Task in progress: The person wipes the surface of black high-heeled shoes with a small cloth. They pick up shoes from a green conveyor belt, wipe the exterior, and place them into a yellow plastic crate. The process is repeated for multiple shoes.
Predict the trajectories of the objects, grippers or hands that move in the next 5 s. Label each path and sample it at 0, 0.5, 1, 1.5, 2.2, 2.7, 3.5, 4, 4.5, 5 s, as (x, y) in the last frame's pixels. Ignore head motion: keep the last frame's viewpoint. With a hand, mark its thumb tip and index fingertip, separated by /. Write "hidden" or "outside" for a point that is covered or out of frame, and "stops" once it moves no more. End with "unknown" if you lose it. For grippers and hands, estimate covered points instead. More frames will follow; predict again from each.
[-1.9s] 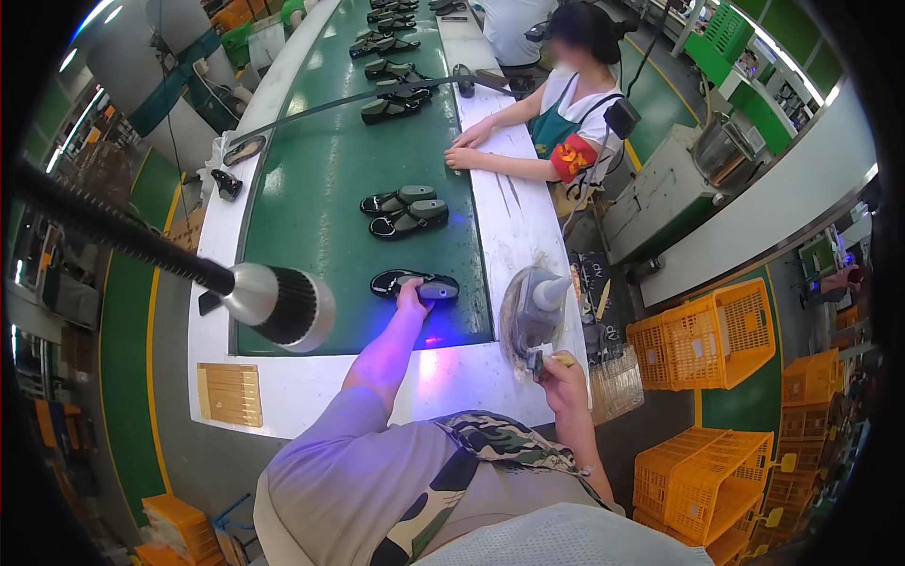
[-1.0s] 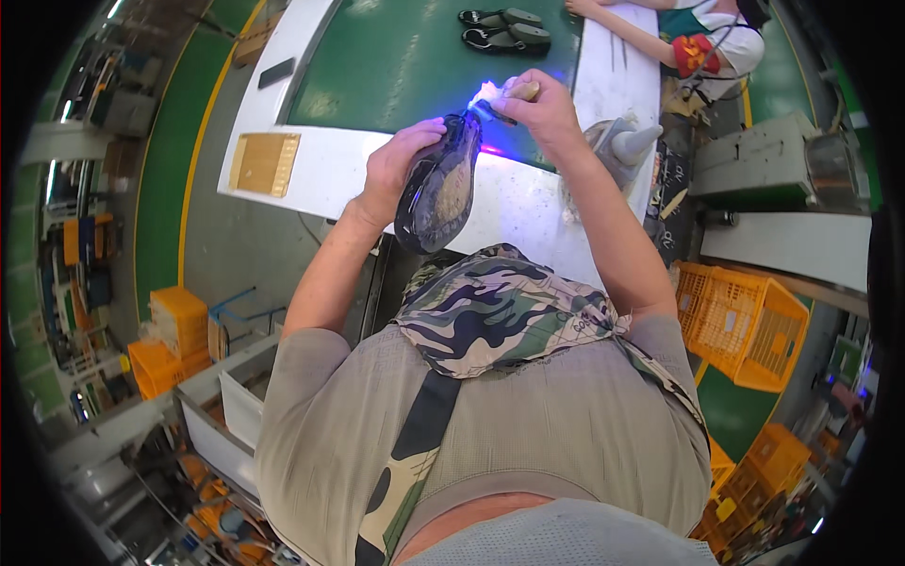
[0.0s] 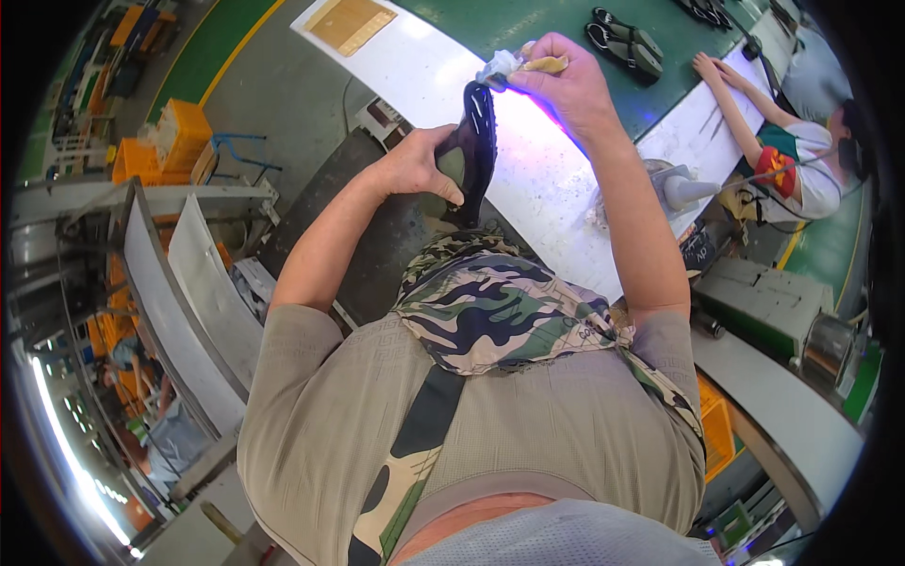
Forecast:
small brush wrapped with white cloth: (515, 68) (431, 125) (363, 202) (331, 208) (343, 219) (392, 194) (600, 165) (631, 202) (644, 182) (634, 110)
black patent shoe on green last: (468, 153) (400, 187) (340, 220) (307, 244) (271, 332) (221, 336) hidden hidden hidden hidden
black patent shoe on green last: (621, 54) (621, 54) (621, 54) (621, 54) (621, 54) (621, 54) (621, 54) (602, 69) (592, 68) (533, 68)
left hand: (460, 199)/(471, 145) (402, 191)/(419, 167) (328, 211)/(346, 201) (292, 248)/(305, 232) (267, 340)/(269, 336) (316, 302)/(317, 303) (516, 91)/(520, 104) (625, 56)/(605, 74) (585, 80)/(595, 82) (543, 103)/(555, 64)
right hand: (512, 78)/(529, 69) (432, 134)/(445, 120) (369, 209)/(371, 194) (335, 214)/(340, 202) (344, 220)/(347, 211) (392, 193)/(397, 187) (601, 165)/(605, 170) (631, 202)/(637, 211) (644, 183)/(651, 192) (632, 112)/(641, 117)

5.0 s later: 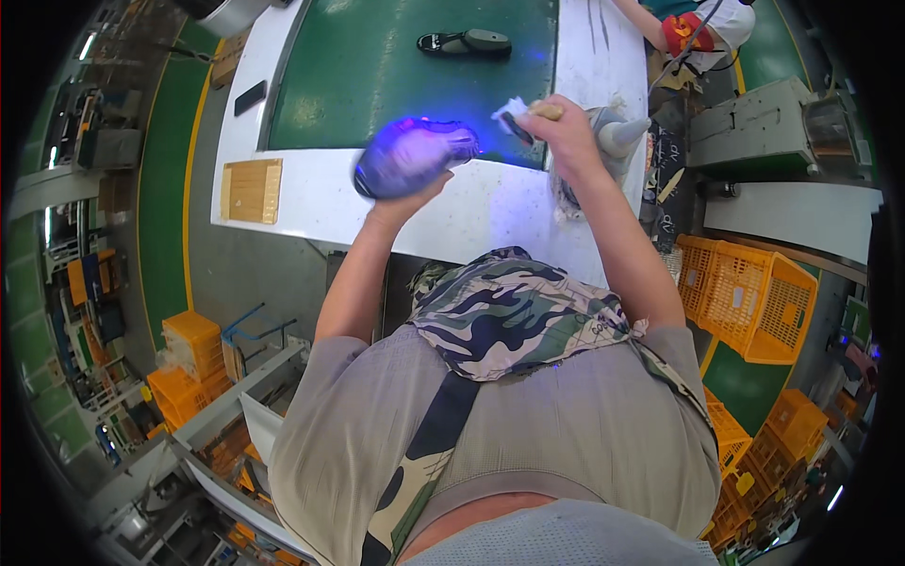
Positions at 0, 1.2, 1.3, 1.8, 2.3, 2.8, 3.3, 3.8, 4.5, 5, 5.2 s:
small brush wrapped with white cloth: (523, 116) (399, 182) (388, 195) (362, 308) (370, 361) (352, 361) (344, 352) (401, 293) (570, 183) (584, 181) (580, 177)
black patent shoe on green last: (414, 157) (420, 261) (416, 275) (373, 356) (342, 393) (334, 416) (353, 438) (334, 477) hidden hidden hidden
black patent shoe on green last: (464, 44) (464, 44) (464, 44) (464, 44) (464, 44) (464, 44) (464, 44) (464, 44) (464, 44) (461, 78) (457, 77)
left hand: (447, 171)/(429, 132) (441, 290)/(422, 253) (439, 302)/(420, 266) (398, 356)/(388, 320) (356, 386)/(350, 368) (348, 405)/(339, 394) (352, 429)/(352, 427) (358, 422)/(363, 422) (427, 139)/(432, 148) (461, 58)/(457, 78) (459, 71)/(456, 75)
right hand: (523, 120)/(534, 116) (404, 192)/(411, 174) (395, 205)/(401, 186) (369, 310)/(367, 297) (376, 361)/(368, 353) (356, 365)/(355, 355) (346, 355)/(345, 346) (400, 295)/(404, 286) (572, 184)/(580, 184) (586, 180)/(598, 183) (580, 175)/(591, 178)

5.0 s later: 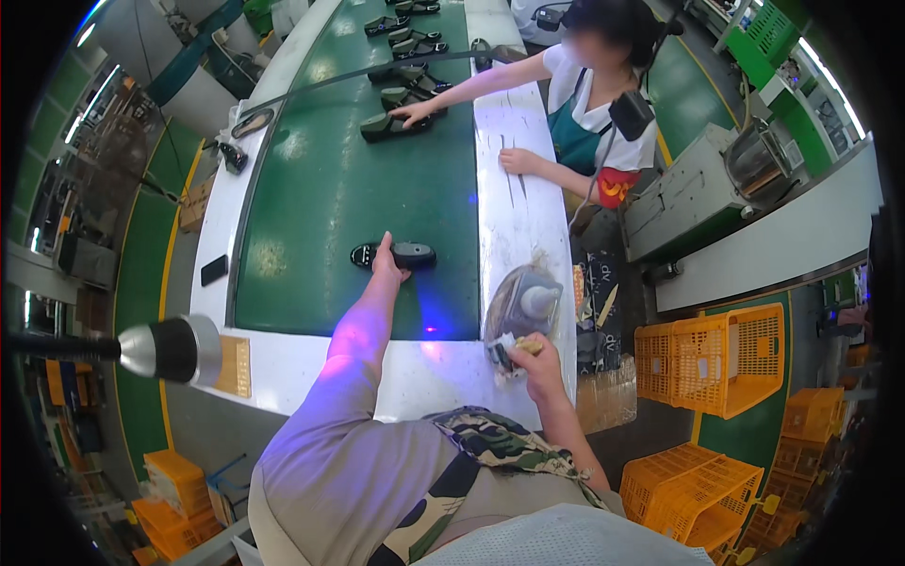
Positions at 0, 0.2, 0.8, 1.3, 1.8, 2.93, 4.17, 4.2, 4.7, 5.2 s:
small brush wrapped with white cloth: (509, 351) (505, 349) (474, 312) (378, 349) (371, 406) (339, 497) (332, 498) (335, 496) (357, 465) (365, 425)
black patent shoe on green last: (394, 256) (391, 255) (327, 326) (363, 456) (374, 450) (335, 526) outside outside hidden hidden
left hand: (393, 233)/(394, 249) (393, 245)/(392, 247) (352, 336)/(342, 301) (362, 417)/(348, 405) (379, 434)/(358, 416) (342, 515)/(339, 497) outside outside (361, 550)/(361, 554) (324, 518)/(318, 516)
right hand: (511, 350)/(523, 349) (504, 348)/(516, 347) (472, 313)/(482, 305) (380, 354)/(386, 341) (376, 413)/(376, 397) (345, 497)/(339, 490) (335, 501)/(331, 495) (338, 498)/(334, 492) (355, 464)/(353, 459) (362, 419)/(365, 418)

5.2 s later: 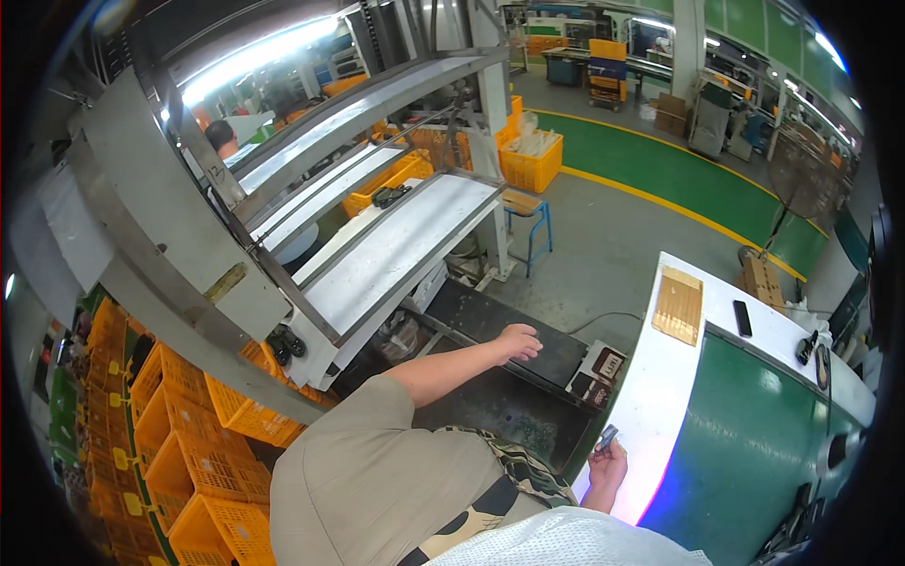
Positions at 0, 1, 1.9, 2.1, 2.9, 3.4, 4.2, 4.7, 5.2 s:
small brush wrapped with white cloth: (607, 440) outside (620, 553) (615, 563) outside outside outside (694, 515) (712, 514)
black patent shoe on green last: hidden hidden (728, 519) (728, 519) (724, 530) (721, 526) (734, 494) (728, 497) (715, 508)
left hand: (539, 345)/(534, 334) (644, 497)/(640, 499) (613, 478)/(609, 475) (618, 481)/(613, 479) (720, 528)/(694, 529) (681, 531)/(681, 532) (668, 502)/(699, 493) (668, 487)/(695, 477) (642, 494)/(674, 492)
right hand: (614, 440)/(612, 443) outside (624, 555)/(617, 562) outside outside outside outside (693, 513)/(695, 520) (705, 514)/(711, 522)

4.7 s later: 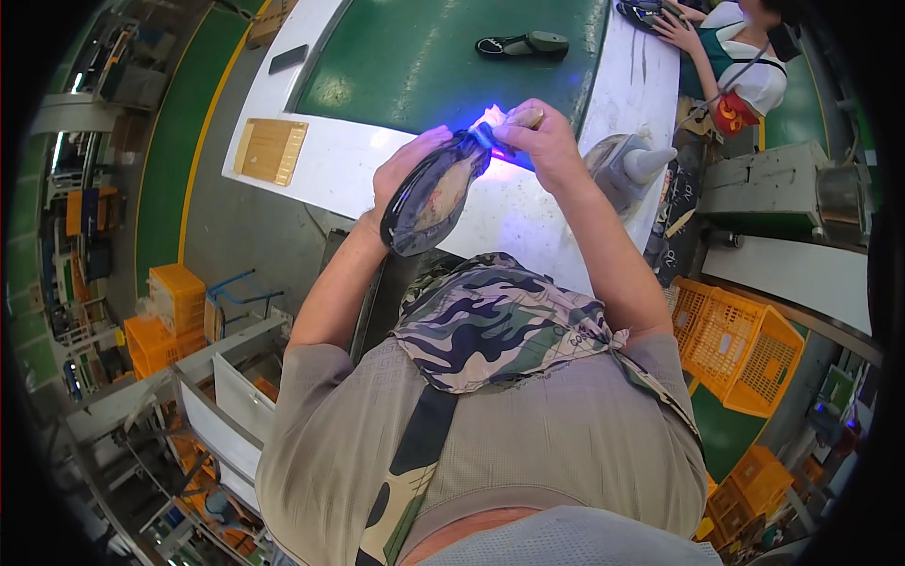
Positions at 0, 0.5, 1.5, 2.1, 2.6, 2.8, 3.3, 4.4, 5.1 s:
small brush wrapped with white cloth: (502, 127) (498, 121) (457, 242) (412, 268) (358, 296) (371, 284) (408, 264) (582, 180) (579, 160)
black patent shoe on green last: (434, 194) (464, 199) (392, 317) (298, 378) (283, 414) (298, 430) hidden hidden hidden
black patent shoe on green last: (522, 45) (522, 45) (522, 45) (522, 45) (522, 45) (522, 45) (522, 45) (522, 45) (505, 80)
left hand: (454, 183)/(442, 142) (467, 211)/(465, 164) (415, 258)/(420, 227) (358, 310)/(351, 291) (335, 356)/(328, 350) (317, 403)/(317, 402) (323, 409)/(326, 401) (493, 80)/(496, 98) (510, 77)/(508, 81)
right hand: (500, 130)/(511, 123) (497, 134)/(512, 118) (464, 250)/(471, 232) (413, 272)/(419, 261) (359, 300)/(361, 293) (373, 287)/(374, 280) (407, 271)/(413, 264) (580, 182)/(591, 182) (580, 160)/(592, 162)

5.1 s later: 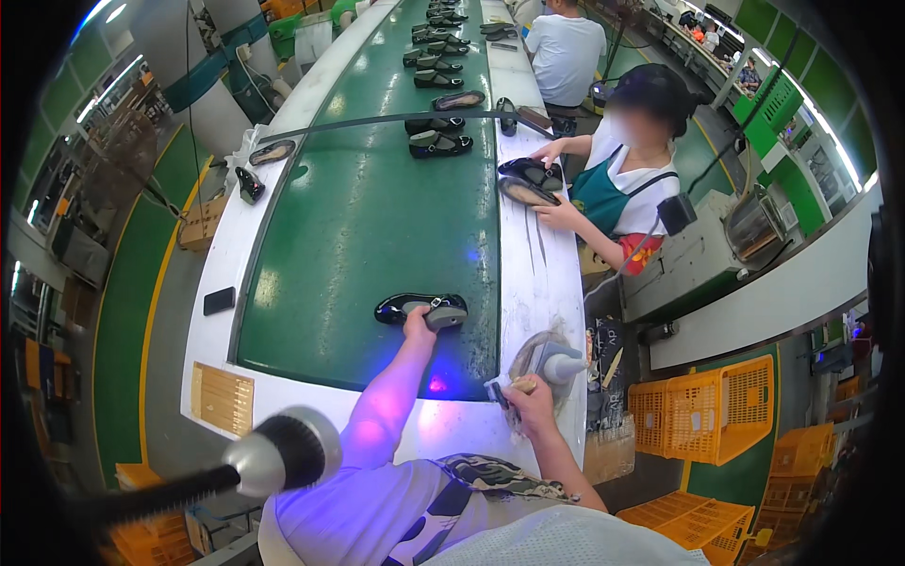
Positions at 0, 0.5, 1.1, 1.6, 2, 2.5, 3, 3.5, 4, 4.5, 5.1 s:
small brush wrapped with white cloth: (505, 391) (515, 387) (443, 408) (418, 464) (393, 474) (353, 513) (346, 560) (333, 557) (325, 560) (376, 505) (518, 429)
black patent shoe on green last: (421, 310) (379, 387) (407, 495) (415, 512) (408, 502) (369, 546) outside outside outside hidden hidden
left hand: (425, 305)/(424, 306) (379, 393)/(382, 364) (408, 470)/(392, 458) (406, 489)/(392, 478) (424, 519)/(401, 487) (384, 550)/(372, 519) outside/(325, 556) outside outside outside (361, 397)/(363, 396)
right hand: (505, 391)/(516, 387) (516, 388)/(526, 383) (445, 414)/(453, 402) (420, 468)/(422, 453) (399, 480)/(400, 465) (360, 516)/(357, 506) (351, 560)/(344, 553) (338, 560)/(335, 554) (325, 561)/(325, 557) (376, 506)/(381, 502) (517, 430)/(525, 427)

